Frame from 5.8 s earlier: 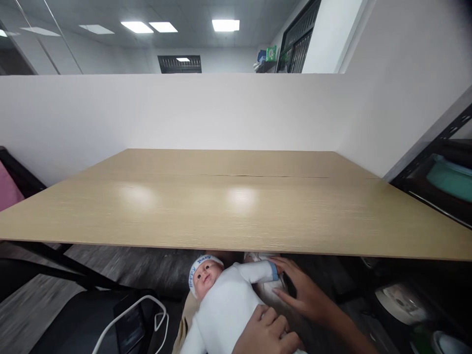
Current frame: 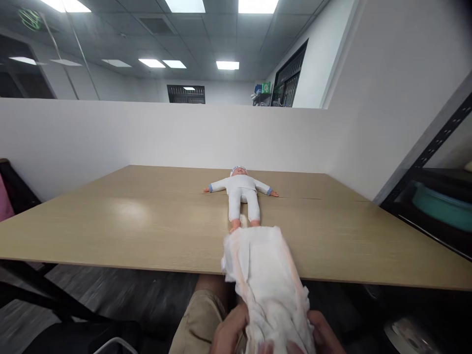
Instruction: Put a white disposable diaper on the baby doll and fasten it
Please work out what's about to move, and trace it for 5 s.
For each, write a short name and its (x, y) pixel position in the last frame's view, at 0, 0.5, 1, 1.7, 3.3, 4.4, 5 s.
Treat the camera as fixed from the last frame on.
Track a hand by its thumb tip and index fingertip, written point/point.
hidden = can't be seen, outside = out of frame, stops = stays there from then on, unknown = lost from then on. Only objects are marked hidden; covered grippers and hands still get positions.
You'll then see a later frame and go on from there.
baby doll in white outfit: (241, 185) (241, 185) (241, 185) (241, 185) (236, 173) (239, 185) (239, 192)
white disposable diaper: hidden hidden (248, 271) (247, 268) hidden (239, 206) (239, 209)

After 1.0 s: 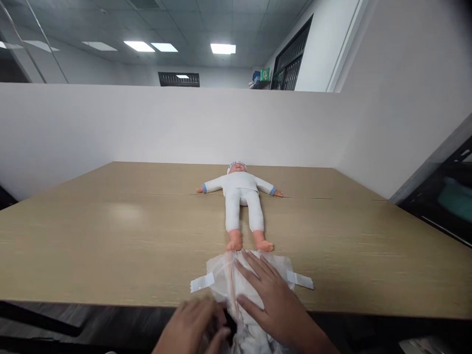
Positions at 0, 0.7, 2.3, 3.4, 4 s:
baby doll in white outfit: (240, 185) (241, 185) (234, 171) (237, 184) (237, 193)
white disposable diaper: (252, 300) (250, 294) hidden (239, 211) (239, 215)
left hand: (218, 311)/(220, 309) (249, 241)/(259, 237) (250, 193)/(251, 184) (210, 227)/(231, 220) (225, 229)/(229, 224)

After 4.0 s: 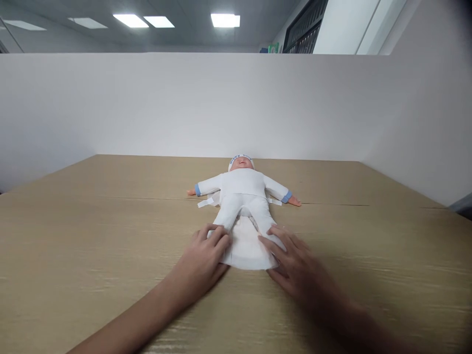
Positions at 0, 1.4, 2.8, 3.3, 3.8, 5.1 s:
left hand: (226, 258)/(231, 250) (223, 194)/(223, 203) (277, 229)/(271, 208) (277, 232)/(269, 203) (269, 231)/(270, 196) (232, 199)/(218, 215)
right hand: (272, 263)/(260, 242) (266, 206)/(269, 199) (286, 227)/(294, 230) (293, 219)/(302, 234) (261, 209)/(260, 213) (220, 218)/(236, 216)

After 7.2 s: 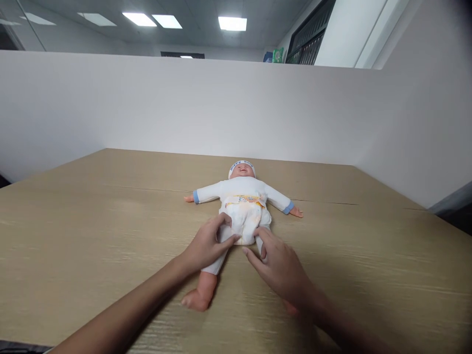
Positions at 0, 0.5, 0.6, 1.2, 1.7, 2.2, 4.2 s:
baby doll in white outfit: (243, 198) (243, 198) (243, 198) (243, 198) (243, 198) (244, 203) outside
left hand: (238, 236)/(231, 229) (238, 235)/(228, 233) (240, 235)/(230, 238) (235, 226)/(231, 230) (212, 221)/(214, 212) (217, 198)/(211, 188) outside
right hand: (248, 249)/(253, 247) (254, 238)/(257, 242) (252, 238)/(255, 245) (256, 233)/(260, 236) (275, 229)/(277, 228) (269, 202)/(272, 191) outside

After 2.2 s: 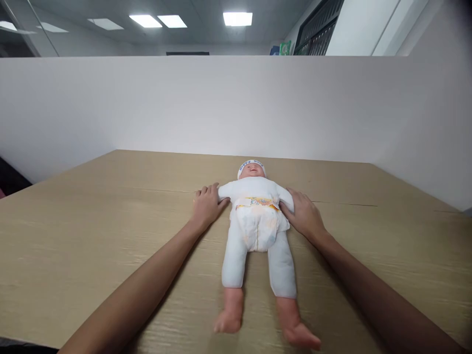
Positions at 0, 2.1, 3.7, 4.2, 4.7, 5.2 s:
baby doll in white outfit: (255, 204) outside outside outside outside hidden
white disposable diaper: (257, 225) hidden hidden hidden outside outside
right hand: (282, 203)/(285, 191) outside unknown

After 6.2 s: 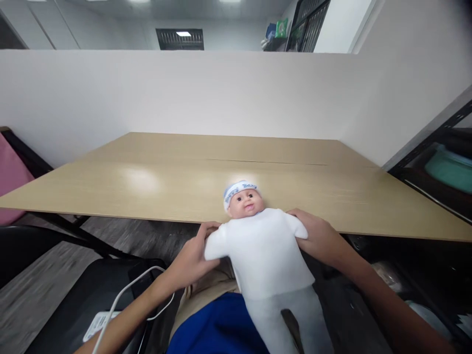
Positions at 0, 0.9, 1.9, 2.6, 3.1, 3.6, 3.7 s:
baby doll in white outfit: (269, 267) (246, 180) (243, 152) stops
left hand: (218, 258)/(220, 228) (220, 176)/(212, 173) (217, 156)/(213, 151) (250, 270)/(261, 257) (228, 333)/(241, 331) (228, 326)/(235, 318) (227, 325)/(236, 317)
right hand: (292, 231)/(282, 222) (274, 181)/(274, 178) (267, 158)/(269, 153) (237, 254)/(231, 228) unknown

